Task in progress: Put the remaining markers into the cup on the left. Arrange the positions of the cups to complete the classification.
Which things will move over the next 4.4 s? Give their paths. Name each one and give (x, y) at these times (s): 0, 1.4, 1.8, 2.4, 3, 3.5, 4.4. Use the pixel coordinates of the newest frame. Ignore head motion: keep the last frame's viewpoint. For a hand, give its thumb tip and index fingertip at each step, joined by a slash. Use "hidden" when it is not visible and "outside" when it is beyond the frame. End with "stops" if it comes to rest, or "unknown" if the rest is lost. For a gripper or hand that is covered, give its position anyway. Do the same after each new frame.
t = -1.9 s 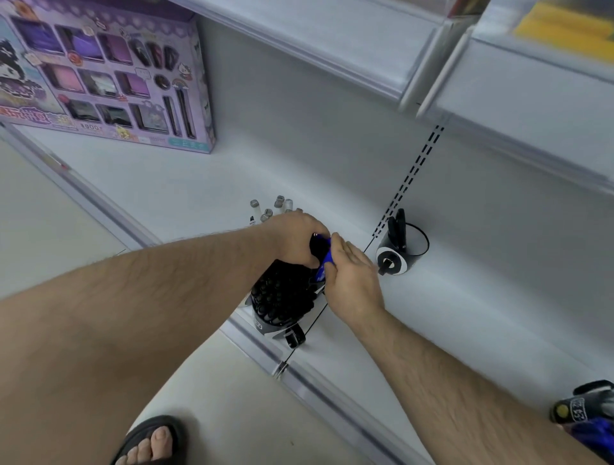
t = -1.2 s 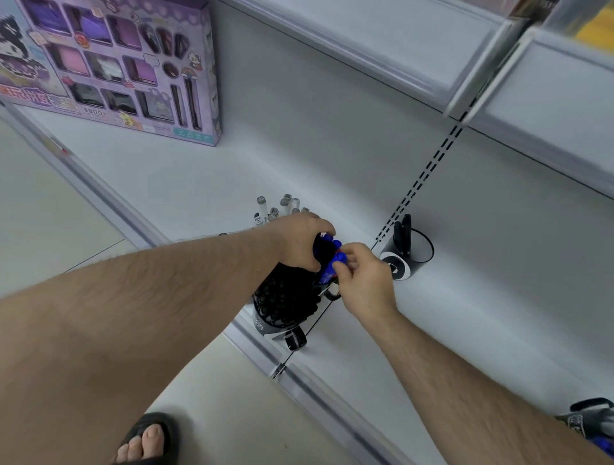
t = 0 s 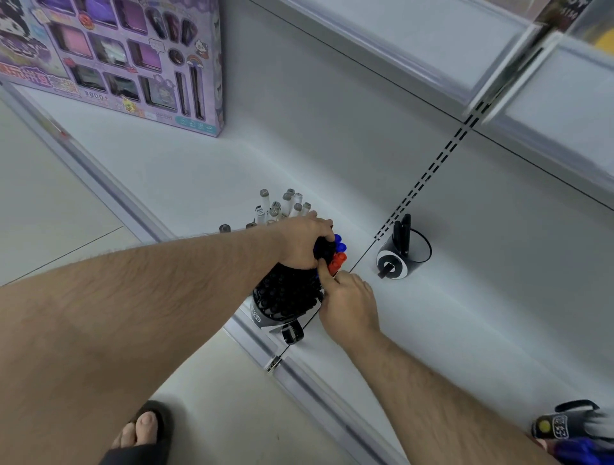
black cup of black, blue and red markers: (328, 267) (424, 372) (442, 347) (446, 278) (437, 272) stops
black cup of thin black pens: (285, 300) (285, 300) (285, 300) (285, 300) (285, 300) (286, 293) (491, 331)
left hand: (316, 259)/(335, 234) (443, 386)/(437, 325) (464, 340)/(459, 284) (380, 325)/(373, 284) (359, 311)/(354, 285) (283, 310)/(251, 285) (473, 363)/(416, 278)
right hand: (331, 298)/(320, 264) (394, 413)/(390, 415) (418, 371)/(414, 371) (434, 296)/(430, 295) (402, 310)/(394, 313) (290, 324)/(284, 339) (473, 356)/(462, 355)

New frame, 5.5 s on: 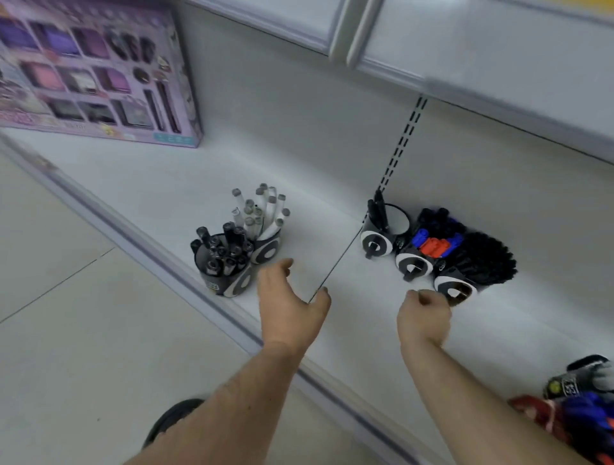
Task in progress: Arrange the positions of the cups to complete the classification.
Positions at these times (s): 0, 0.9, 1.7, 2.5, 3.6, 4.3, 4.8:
black cup of white pens: (261, 224) (256, 218) (362, 316) (395, 324) hidden hidden (526, 296)
black cup of dark gray markers: (224, 261) (233, 263) (268, 269) (265, 274) stops
left hand: (324, 287)/(291, 260) (213, 286)/(208, 251) (254, 294)/(233, 301) (368, 352)/(359, 354) (441, 333)/(442, 319) (400, 339)/(408, 328) (474, 423)/(475, 402)
right hand: (413, 294)/(410, 296) (246, 244)/(250, 230) (360, 355)/(357, 327) (400, 398)/(390, 382) unknown

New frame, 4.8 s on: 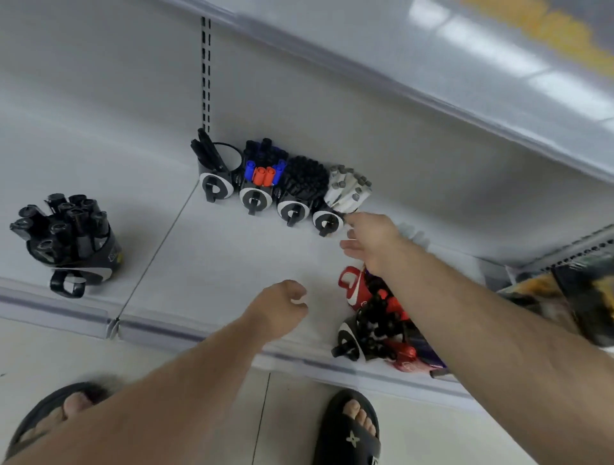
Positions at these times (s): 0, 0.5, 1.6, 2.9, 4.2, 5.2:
black cup of black and red markers: (369, 331) (380, 332) (240, 272) (202, 260) (173, 180) (174, 186)
red cup of blue pens: (414, 353) (414, 353) (351, 320) (266, 291) (227, 205) (227, 206)
left hand: (303, 306)/(307, 290) (359, 342)/(350, 351) (227, 293)/(233, 307) (195, 292)/(205, 297) (160, 208)/(169, 212) (295, 292)/(296, 273)
right hand: (344, 218)/(343, 220) (453, 313)/(444, 322) (355, 337)/(350, 323) (275, 318)/(266, 328) (220, 220)/(211, 231) (325, 298)/(352, 256)

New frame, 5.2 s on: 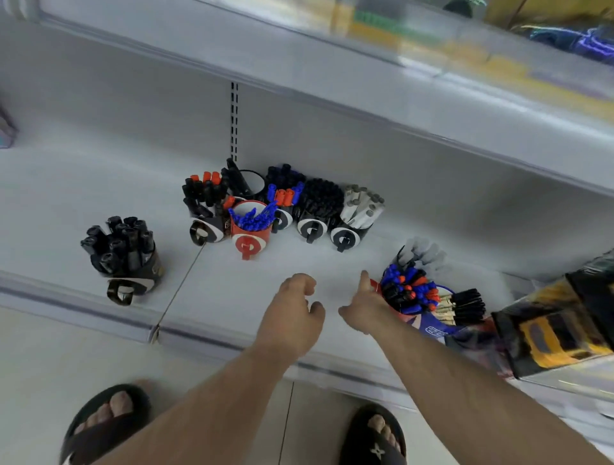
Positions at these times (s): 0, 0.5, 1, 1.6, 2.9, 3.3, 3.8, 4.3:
red cup of blue, red and black pens: (405, 290) (391, 290) (301, 280) (298, 283) (275, 272) (274, 277) stops
blue cup of cream and black pens: (449, 311) (449, 311) (449, 311) (438, 308) (331, 302) (331, 302) (331, 298) (335, 290)
black cup of frosted gray pens: (414, 261) (414, 261) (414, 261) (414, 261) (414, 261) (408, 268) (384, 262) (385, 266)
left hand: (314, 298)/(314, 282) (304, 313)/(308, 306) (308, 321)/(308, 313) (331, 304)/(309, 318) (295, 315)/(293, 310) (314, 321)/(308, 307) (341, 324)/(310, 293) (341, 316)/(310, 273)
right hand: (343, 309)/(368, 269) (344, 312)/(349, 310) (314, 337)/(302, 325) (428, 323)/(440, 321) (418, 284)/(433, 280) (395, 276)/(423, 277) (401, 280)/(416, 265) (386, 290)/(380, 293)

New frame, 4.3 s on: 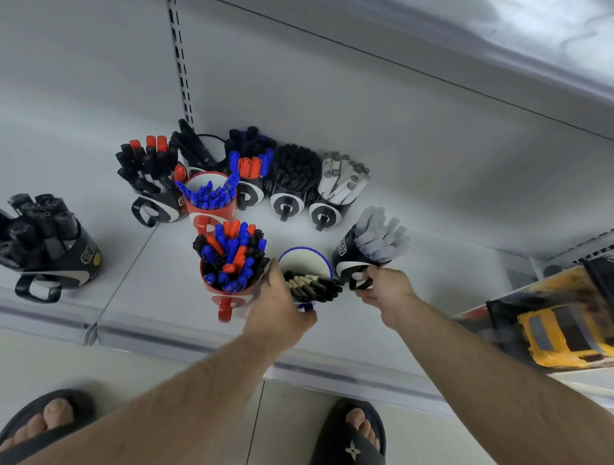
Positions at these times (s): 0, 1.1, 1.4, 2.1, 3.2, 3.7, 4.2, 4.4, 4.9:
red cup of blue, red and black pens: (231, 266) (231, 266) (231, 266) (231, 266) (231, 266) (233, 263) (216, 269) (212, 272) (221, 273)
blue cup of cream and black pens: (307, 278) (310, 267) (309, 270) (338, 339) (314, 254) (286, 236) (254, 218) (249, 214) (248, 216)
black cup of frosted gray pens: (367, 247) (373, 206) stops
left hand: (313, 308)/(278, 259) (303, 308)/(291, 278) (301, 342)/(274, 292) (353, 282)/(332, 237) (173, 275)/(177, 276) (219, 298)/(226, 321) (204, 308)/(206, 310) (201, 309)/(206, 311) (212, 313)/(222, 311)
right hand: (368, 275)/(361, 279) (379, 253)/(374, 256) (297, 313)/(296, 312) (354, 345)/(367, 376) (336, 278)/(321, 290) (295, 266)/(287, 267) (258, 252)/(249, 250) (242, 249)/(235, 247) (281, 299)/(276, 307)

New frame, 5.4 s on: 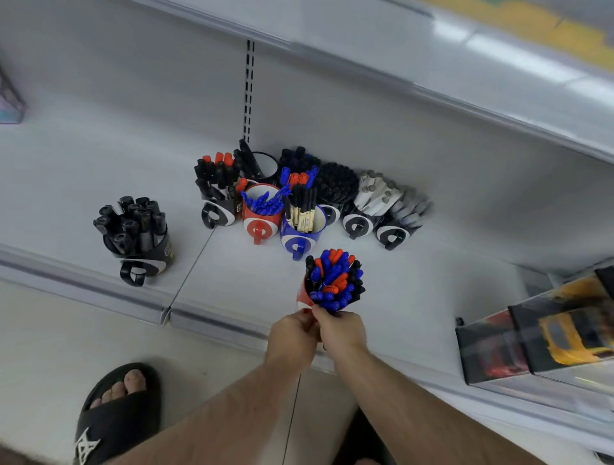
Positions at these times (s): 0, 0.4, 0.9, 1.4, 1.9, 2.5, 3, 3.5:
black cup of dark gray markers: (136, 240) (136, 240) (136, 240) (136, 240) (146, 235) (299, 262) (344, 289) (389, 284)
red cup of blue, red and black pens: (330, 284) (339, 274) (346, 234) stops
left hand: (319, 321)/(323, 324) (274, 307)/(288, 293) (246, 295)/(257, 280) (168, 277)/(153, 268) (151, 262)/(162, 276) (284, 302)/(299, 305) (328, 321)/(339, 320) (318, 285)/(321, 278)
right hand: (313, 307)/(314, 322) (331, 300)/(321, 312) (336, 257)/(328, 267) (333, 263)/(329, 282) (288, 272)/(292, 287) (290, 304)/(285, 311) (327, 321)/(319, 320) (379, 318)/(366, 312)

